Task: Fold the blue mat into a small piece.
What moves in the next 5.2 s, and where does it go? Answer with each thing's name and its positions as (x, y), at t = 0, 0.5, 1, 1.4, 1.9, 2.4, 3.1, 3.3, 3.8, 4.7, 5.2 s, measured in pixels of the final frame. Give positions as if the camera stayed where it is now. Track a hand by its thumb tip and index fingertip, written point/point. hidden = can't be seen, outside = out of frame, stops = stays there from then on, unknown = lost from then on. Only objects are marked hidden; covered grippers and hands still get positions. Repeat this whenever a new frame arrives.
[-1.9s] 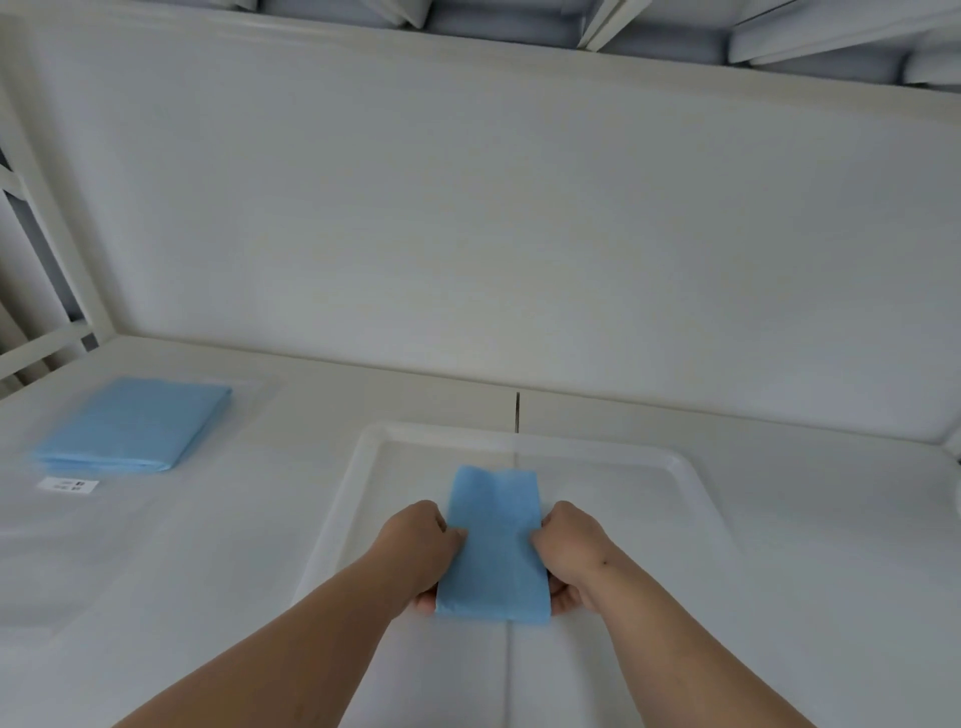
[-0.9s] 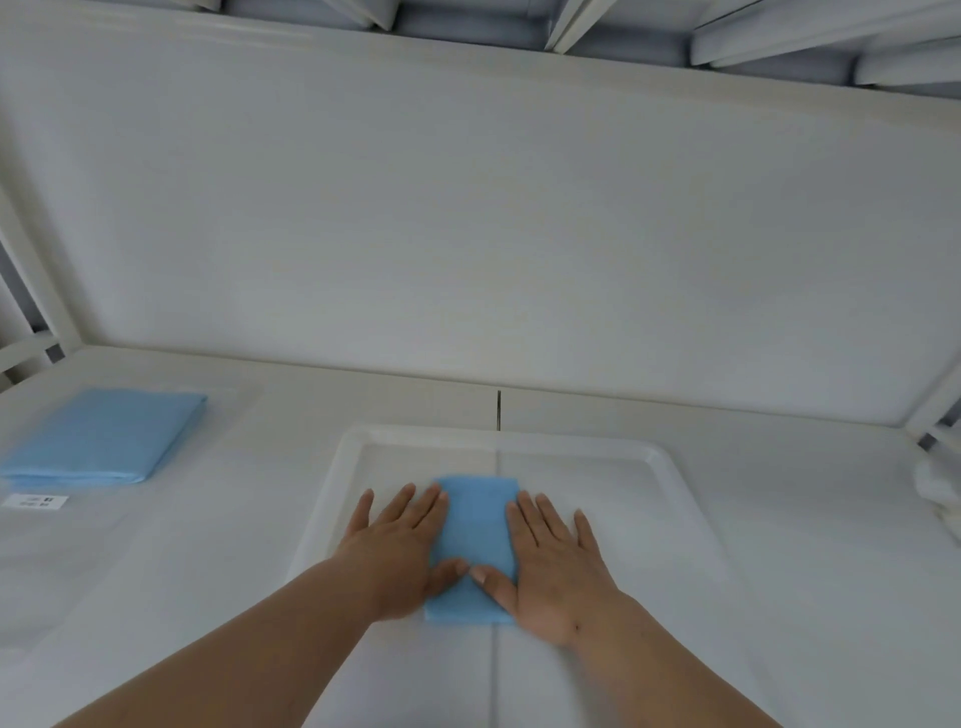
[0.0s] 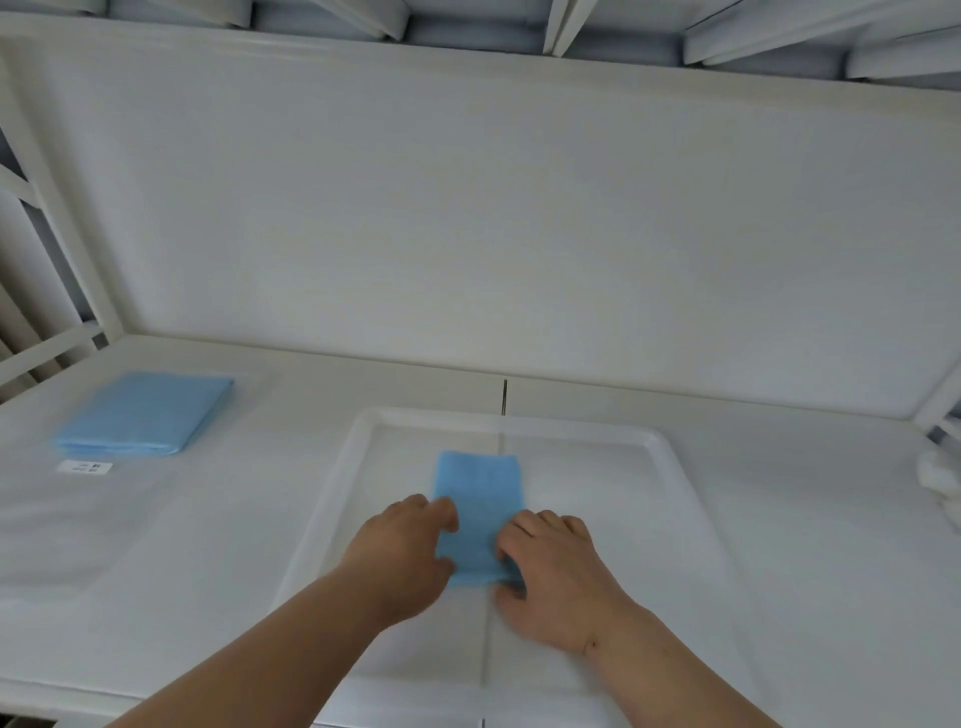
small folded blue mat: (479, 515) (478, 518) (478, 524) (477, 510) (472, 512) (477, 513) (477, 516) (476, 517) (475, 520) (455, 512) (412, 559)
left hand: (456, 548)/(457, 511) (453, 584)/(465, 576) (438, 565)/(453, 559) (437, 500)/(417, 523) (437, 490)/(422, 491) (465, 523)/(459, 473) (446, 520)/(429, 510) (443, 521)/(430, 511) (443, 526)/(435, 513) (425, 496)/(425, 496) (399, 510)/(402, 512)
right hand: (498, 583)/(502, 562) (493, 591)/(503, 565) (514, 558)/(512, 566) (507, 494)/(530, 511) (517, 496)/(517, 474) (483, 515)/(505, 473) (519, 498)/(518, 503) (511, 500)/(513, 499) (512, 493)/(509, 486) (487, 481)/(481, 494) (453, 531)/(438, 543)

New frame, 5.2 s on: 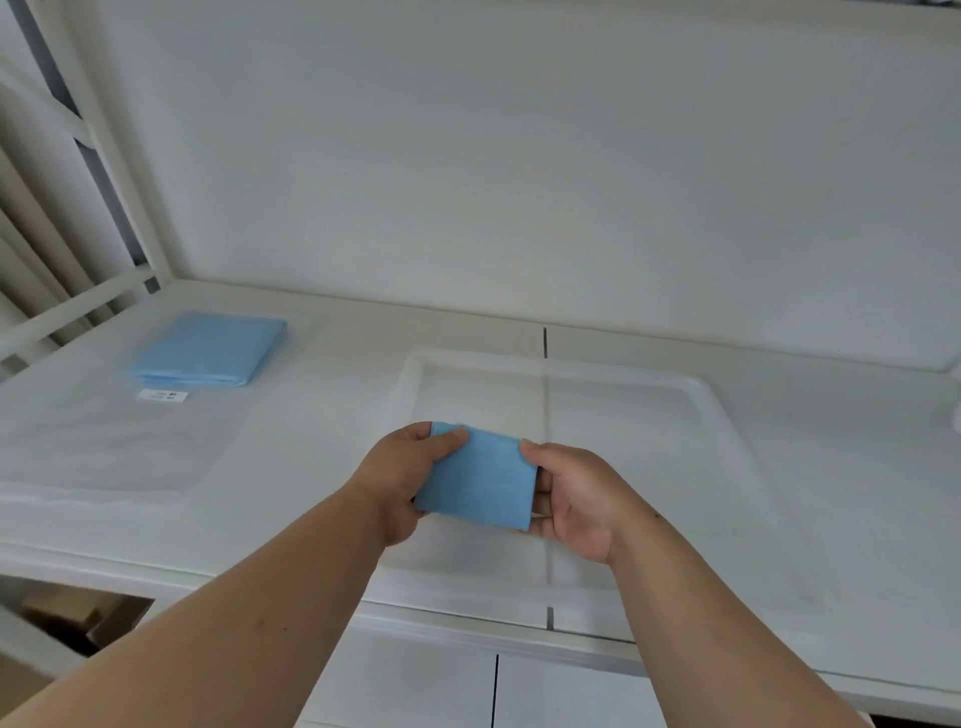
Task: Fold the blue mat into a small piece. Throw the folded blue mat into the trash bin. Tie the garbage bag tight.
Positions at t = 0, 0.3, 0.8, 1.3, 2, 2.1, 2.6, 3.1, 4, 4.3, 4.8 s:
small folded blue mat: (479, 476) (455, 500) (315, 632) outside outside outside outside outside outside stops
left hand: (466, 432)/(466, 435) (423, 438)/(431, 452) (253, 565)/(277, 581) outside outside outside outside outside outside outside outside
right hand: (517, 451)/(503, 462) (495, 483)/(477, 483) (366, 649)/(348, 607) outside/(178, 720) outside outside outside outside outside outside outside

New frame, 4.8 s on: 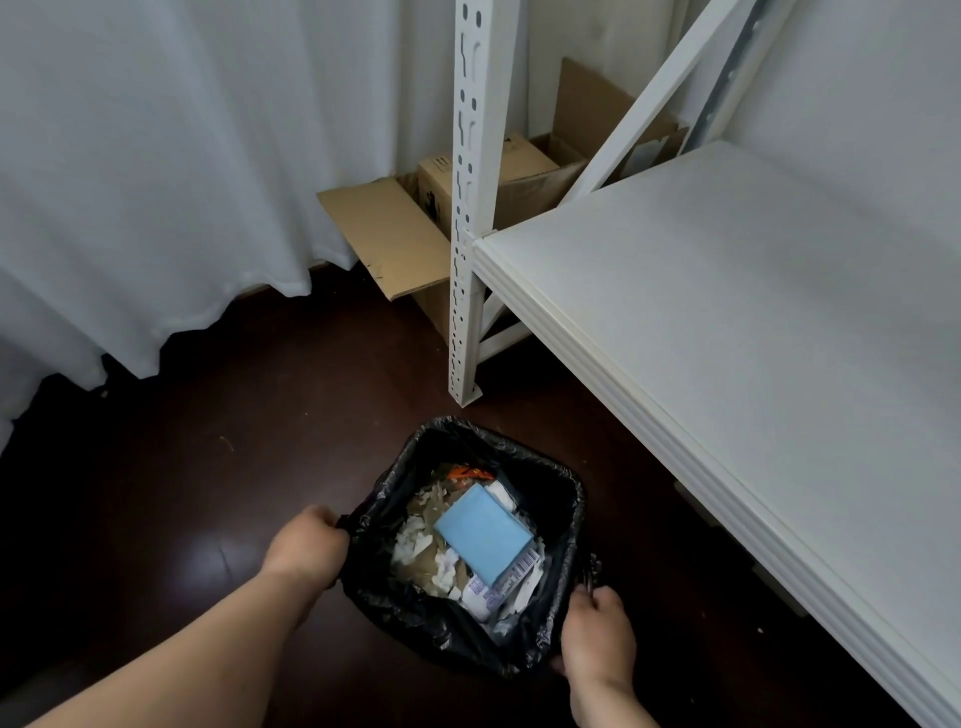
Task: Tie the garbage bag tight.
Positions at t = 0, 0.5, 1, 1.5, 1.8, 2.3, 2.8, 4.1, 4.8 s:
left hand: (332, 537)/(340, 538) (337, 542)/(343, 539) (349, 536)/(363, 533) (372, 496)/(377, 501) (388, 465)/(395, 468) (416, 421)/(431, 424) (447, 419)/(444, 435) (497, 439)/(518, 438) (492, 460)/(527, 456)
right hand: (574, 587)/(564, 601) (562, 630)/(554, 627) (569, 614)/(565, 611) (594, 543)/(590, 549) (606, 502)/(594, 505) (564, 457)/(552, 459) (534, 448)/(524, 469) (527, 416)/(498, 438) (521, 440)/(490, 441)

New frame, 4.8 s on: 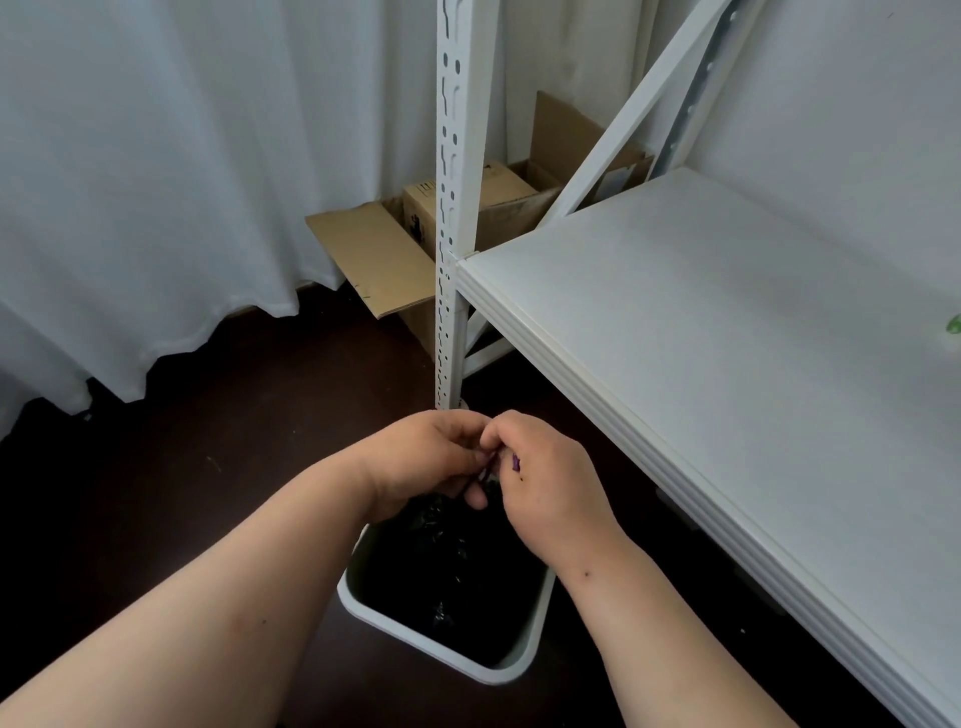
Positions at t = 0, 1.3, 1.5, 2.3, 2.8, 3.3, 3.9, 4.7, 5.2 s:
left hand: (478, 465)/(510, 461) (379, 463)/(380, 461) (388, 455)/(390, 456) (485, 407)/(489, 417) (493, 404)/(504, 413) (510, 395)/(509, 397) (450, 467)/(440, 489) (473, 497)/(478, 503) (426, 471)/(426, 485)
right hand: (504, 446)/(476, 447) (594, 498)/(596, 520) (597, 494)/(597, 514) (462, 500)/(462, 499) (476, 484)/(480, 492) (476, 461)/(462, 500) (491, 503)/(479, 487) (485, 481)/(487, 485) (512, 506)/(527, 543)

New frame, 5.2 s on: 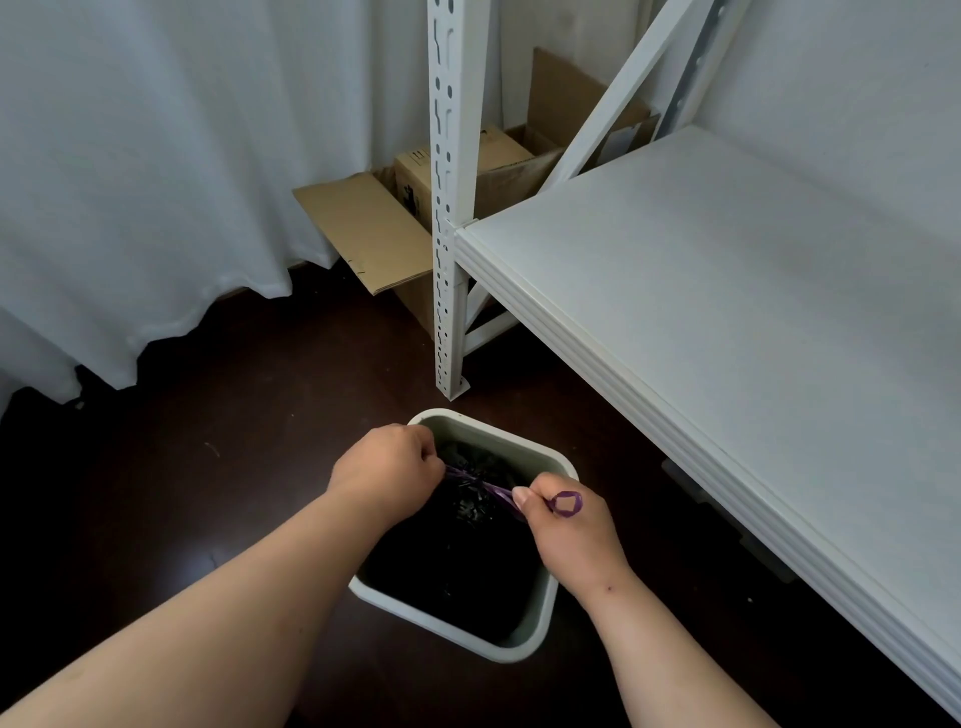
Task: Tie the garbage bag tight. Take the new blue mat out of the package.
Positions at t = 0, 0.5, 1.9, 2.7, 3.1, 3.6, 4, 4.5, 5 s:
left hand: (430, 451)/(430, 465) (400, 417)/(415, 395) unknown
right hand: (520, 484)/(538, 522) (564, 449)/(608, 425) unknown

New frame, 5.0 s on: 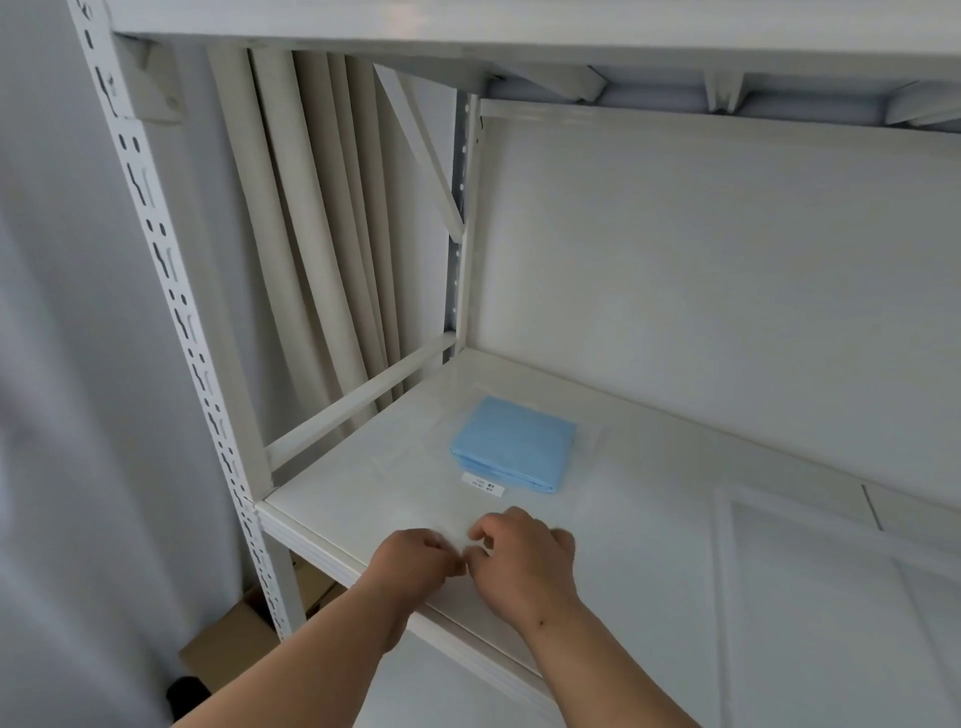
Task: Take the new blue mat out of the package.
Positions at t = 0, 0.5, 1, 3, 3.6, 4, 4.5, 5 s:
thick folded blue mat: (514, 444) (514, 444) (514, 444) (514, 444) (520, 470) (502, 478) (489, 480) (446, 481)
clear plastic package: (485, 498) (481, 502) (481, 500) (477, 512) (474, 526) (466, 536) (439, 531) (429, 540)
left hand: (462, 567)/(462, 565) (450, 588)/(456, 594) (438, 581)/(457, 557) (479, 496)/(481, 486) (497, 463)/(475, 501) (475, 495)/(479, 494) (449, 488)/(457, 484) (411, 465)/(429, 449)
right hand: (468, 535)/(467, 527) (482, 527)/(486, 547) (485, 519)/(481, 523) (504, 500)/(497, 486) (561, 490)/(570, 468) (537, 500)/(578, 463) (554, 496)/(554, 516) (593, 488)/(581, 489)

